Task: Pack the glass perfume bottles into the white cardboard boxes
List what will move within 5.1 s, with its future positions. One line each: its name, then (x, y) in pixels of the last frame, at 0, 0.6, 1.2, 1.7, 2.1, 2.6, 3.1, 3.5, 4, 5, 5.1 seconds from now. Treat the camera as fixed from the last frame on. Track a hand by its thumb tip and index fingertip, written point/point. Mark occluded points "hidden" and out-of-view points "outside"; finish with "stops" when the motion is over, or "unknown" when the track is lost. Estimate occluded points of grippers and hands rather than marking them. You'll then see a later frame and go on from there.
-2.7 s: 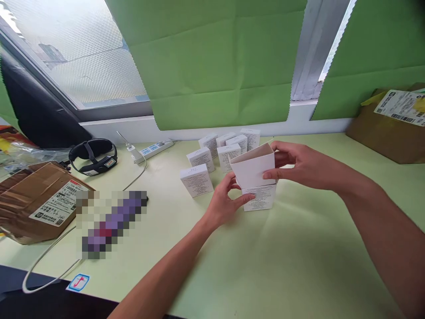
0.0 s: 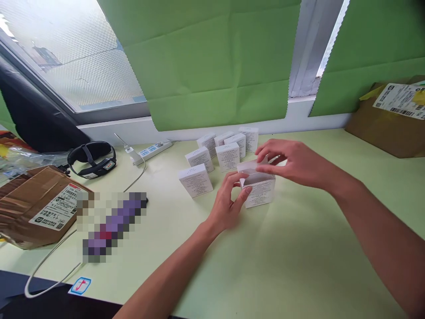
round glass perfume bottle: hidden (269, 158) (295, 132) (264, 163) (257, 172) (258, 176) (258, 182) (253, 184) (257, 185) stops
right hand: (258, 167)/(260, 165) (271, 162)/(270, 151) (298, 136)/(296, 130) (271, 170)/(279, 164) (266, 178)/(275, 173) (264, 184)/(267, 180) (260, 180)/(262, 181) (257, 187)/(261, 197) (279, 169)/(270, 166) (270, 178)/(258, 179) (269, 179)/(257, 181)

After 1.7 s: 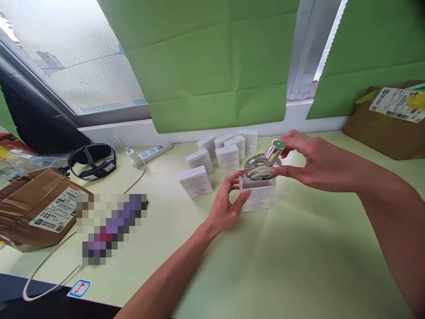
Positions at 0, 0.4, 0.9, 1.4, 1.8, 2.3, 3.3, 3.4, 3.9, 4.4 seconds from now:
round glass perfume bottle: (262, 165) (256, 174) (257, 178) (257, 184) (252, 185) (257, 186) (257, 186) (257, 186) hidden hidden
left hand: (249, 193)/(244, 173) (249, 194)/(242, 174) (250, 194)/(246, 176) (250, 194)/(252, 182) (251, 194)/(252, 179) (251, 195)/(256, 179) (248, 193)/(248, 181) (248, 193)/(250, 187) (246, 191)/(251, 193) (248, 190)/(244, 188)
right hand: (270, 172)/(278, 166) (264, 179)/(273, 175) (263, 185)/(265, 181) (259, 181)/(261, 183) (256, 188)/(260, 198) (277, 171)/(269, 167) (268, 179)/(257, 181) (268, 180)/(256, 183) (267, 177)/(254, 180) (264, 188)/(251, 186)

